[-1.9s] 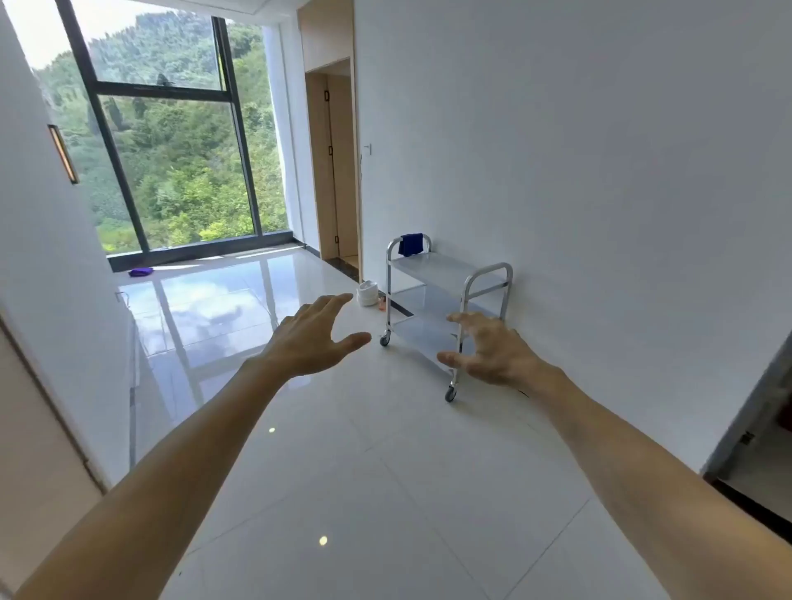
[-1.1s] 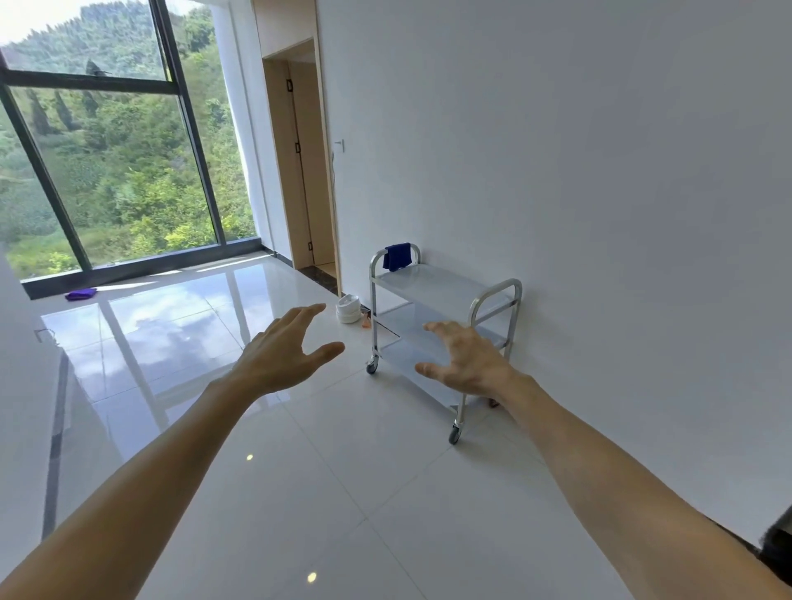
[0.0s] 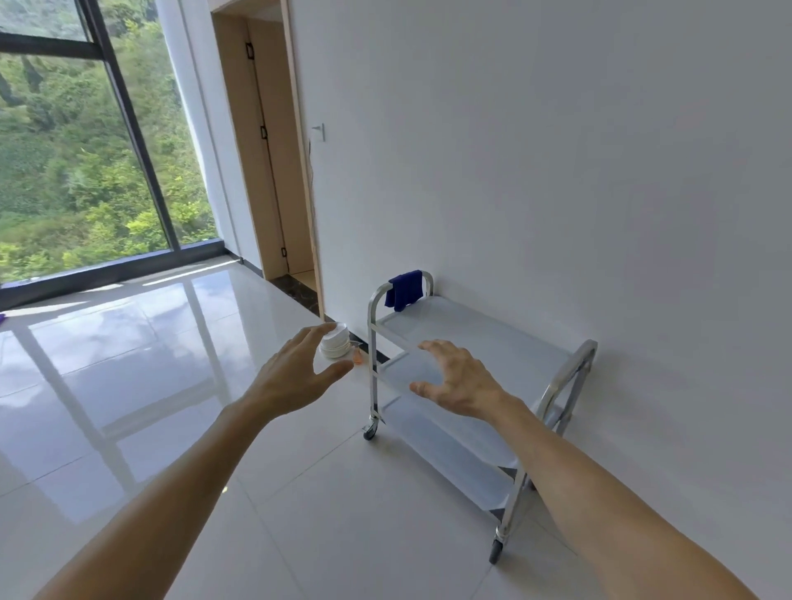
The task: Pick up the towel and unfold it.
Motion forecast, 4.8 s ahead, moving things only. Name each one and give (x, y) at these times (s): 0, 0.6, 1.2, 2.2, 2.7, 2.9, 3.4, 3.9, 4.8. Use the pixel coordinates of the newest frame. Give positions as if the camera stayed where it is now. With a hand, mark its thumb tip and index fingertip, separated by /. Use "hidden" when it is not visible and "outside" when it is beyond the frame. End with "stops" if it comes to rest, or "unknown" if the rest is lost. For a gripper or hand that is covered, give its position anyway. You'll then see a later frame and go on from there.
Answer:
blue towel: (405, 289) (405, 289) (405, 289) (406, 287) (420, 293) (420, 295) (409, 288) (386, 298) (390, 313)
left hand: (352, 363)/(334, 322) (360, 289)/(351, 271) (372, 263)/(368, 252) (383, 283)/(387, 284) (385, 285)/(388, 283) (385, 284)/(389, 280) (383, 278)/(387, 282) (374, 272)/(375, 275) (384, 286)/(388, 290)
right hand: (411, 381)/(421, 341) (399, 304)/(408, 285) (401, 275)/(407, 265) (394, 270)/(408, 270) (421, 273)/(426, 276) (423, 274)/(424, 277) (401, 275)/(414, 269) (372, 289)/(393, 278) (394, 296)/(392, 292)

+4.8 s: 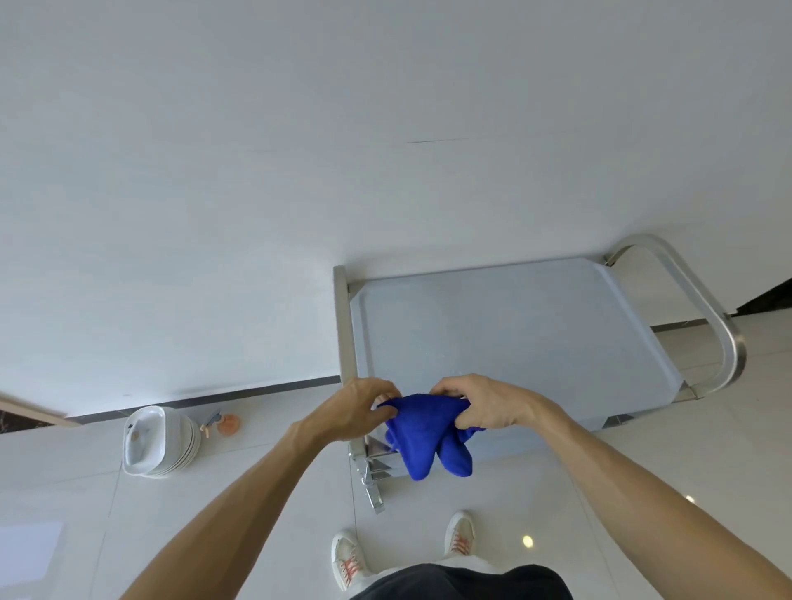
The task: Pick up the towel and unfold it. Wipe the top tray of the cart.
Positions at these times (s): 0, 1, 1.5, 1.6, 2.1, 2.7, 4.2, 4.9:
blue towel: (429, 429) (465, 390) (447, 399) (445, 407) (405, 367) (391, 345) (454, 338) (502, 312)
left hand: (390, 407)/(399, 403) (443, 384)/(439, 371) (476, 392)/(461, 367) (473, 403)/(457, 377) (428, 350)/(406, 332) (411, 329)/(391, 312) (417, 342)/(409, 326) (421, 333)/(412, 314)
right hand: (466, 422)/(432, 408) (517, 378)/(506, 364) (499, 384)/(493, 361) (497, 383)/(492, 359) (497, 384)/(494, 359) (497, 383)/(493, 361) (508, 353)/(505, 342) (489, 310)/(496, 291)

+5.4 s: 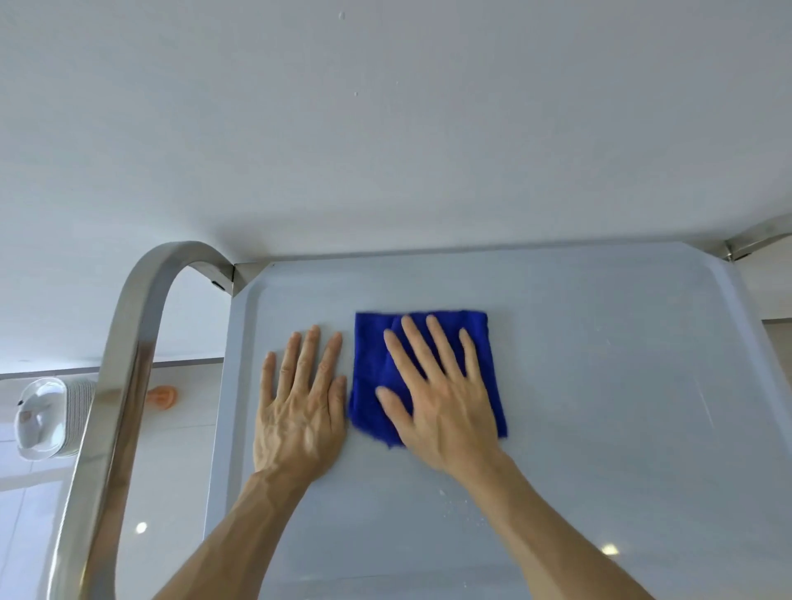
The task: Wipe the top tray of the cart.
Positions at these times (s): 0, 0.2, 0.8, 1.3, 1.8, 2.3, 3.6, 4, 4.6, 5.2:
blue towel: (426, 376) (512, 377) (522, 502) (420, 531) (618, 520) (613, 520) (768, 464) (662, 517) (593, 430) (526, 320)
left hand: (334, 377)/(327, 336) (338, 371)/(332, 331) (336, 374)/(332, 331) (336, 377)/(329, 334) (338, 379)/(332, 338) (493, 434)/(494, 385) (508, 433)/(500, 384) (509, 437)/(498, 387) (503, 431)/(479, 379) (499, 429)/(479, 375)
right hand: (388, 387)/(399, 334) (472, 381)/(482, 330) (471, 514)/(469, 454) (367, 541)/(382, 477) (571, 512)/(581, 456) (569, 509)/(581, 455) (719, 441)/(735, 399) (619, 523)/(607, 465) (550, 439)/(543, 388) (484, 332)/(484, 287)

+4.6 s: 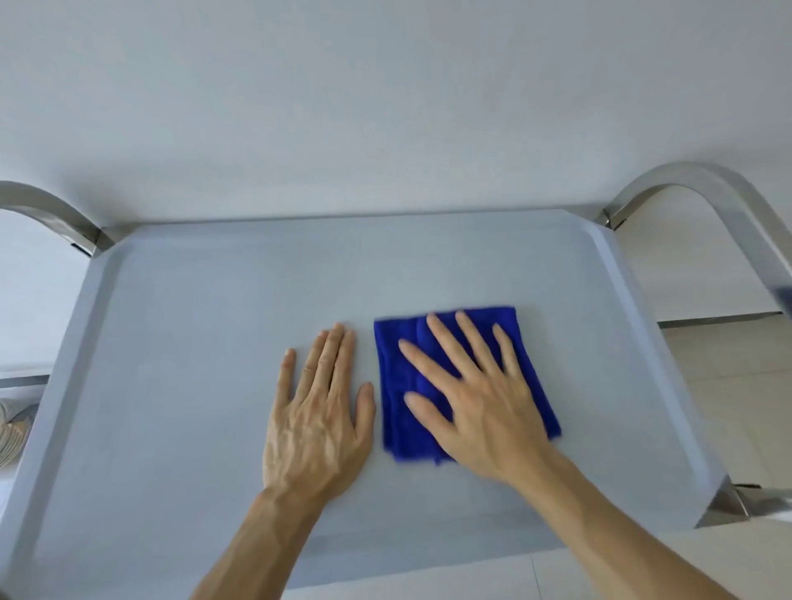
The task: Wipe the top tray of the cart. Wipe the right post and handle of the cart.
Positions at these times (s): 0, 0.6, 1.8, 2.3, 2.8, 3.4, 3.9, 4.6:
blue towel: (460, 382) (399, 277) (510, 518) outside outside (753, 235) (660, 182) outside
left hand: (363, 385)/(345, 335) (362, 385)/(346, 332) (368, 384)/(351, 331) (461, 507)/(463, 467) (716, 444)/(678, 403) (578, 409)/(578, 326) (561, 413)/(572, 330) (569, 410)/(575, 326)
right hand: (416, 394)/(414, 344) (356, 290)/(362, 248) (469, 597)/(465, 493) outside/(572, 550) outside (745, 256)/(726, 242) (661, 177)/(637, 171) outside

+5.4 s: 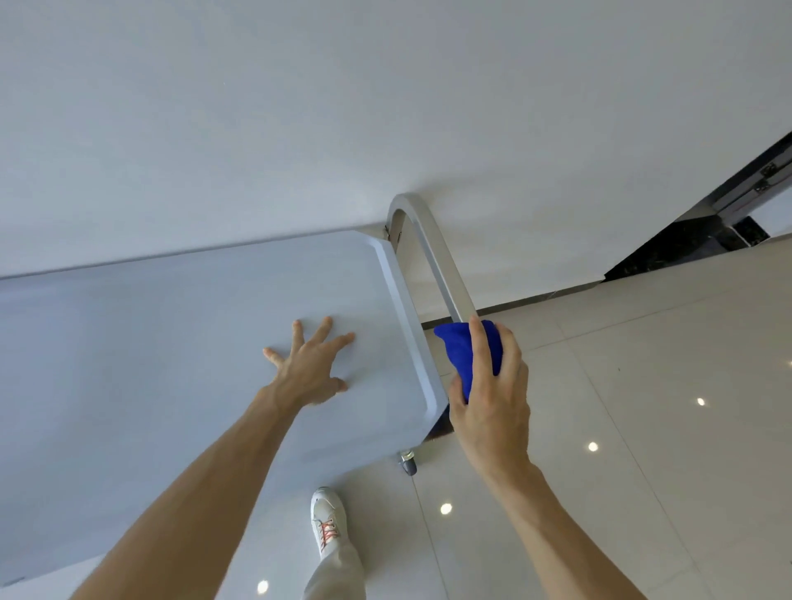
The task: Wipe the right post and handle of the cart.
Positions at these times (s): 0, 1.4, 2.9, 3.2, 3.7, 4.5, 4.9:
blue towel: (470, 353) (365, 433) (439, 451) (443, 438) (439, 437) (360, 477) (327, 489)
left hand: (343, 385)/(350, 333) (282, 483)/(273, 481) (295, 471)/(284, 465) (300, 481)/(294, 457) (289, 469)/(284, 464) (289, 458)/(296, 451) (291, 470)/(310, 453)
right hand: (458, 380)/(477, 324) (342, 436)/(359, 395) (438, 451)/(475, 442) (433, 434)/(478, 438) (433, 433)/(472, 425) (355, 473)/(359, 456) (323, 490)/(324, 461)

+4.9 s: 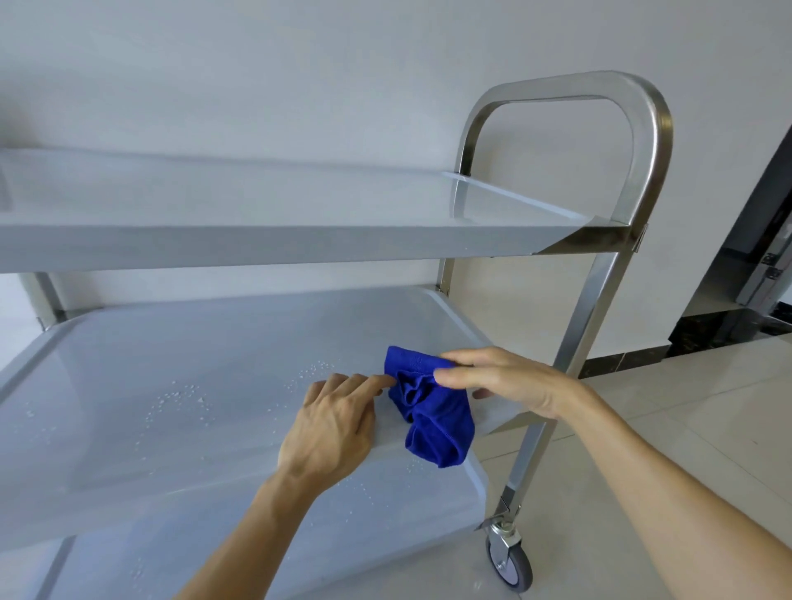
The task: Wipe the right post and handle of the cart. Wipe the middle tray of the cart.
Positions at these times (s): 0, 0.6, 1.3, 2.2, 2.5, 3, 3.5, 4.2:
blue towel: (429, 403) (504, 348) (473, 388) (468, 406) (467, 398) (495, 394) (461, 395) (428, 358)
left hand: (362, 402)/(391, 381) (359, 394)/(378, 377) (353, 387)/(372, 377) (278, 414)/(291, 400) (277, 413)/(287, 404) (276, 413)/(288, 403) (285, 388)/(283, 358) (284, 383)/(286, 359)
right hand: (431, 372)/(418, 372) (515, 280)/(515, 297) (437, 368)/(436, 353) (424, 398)/(423, 371) (404, 378)/(424, 355) (470, 459)/(462, 374) (419, 372)/(430, 348) (395, 348)/(397, 331)

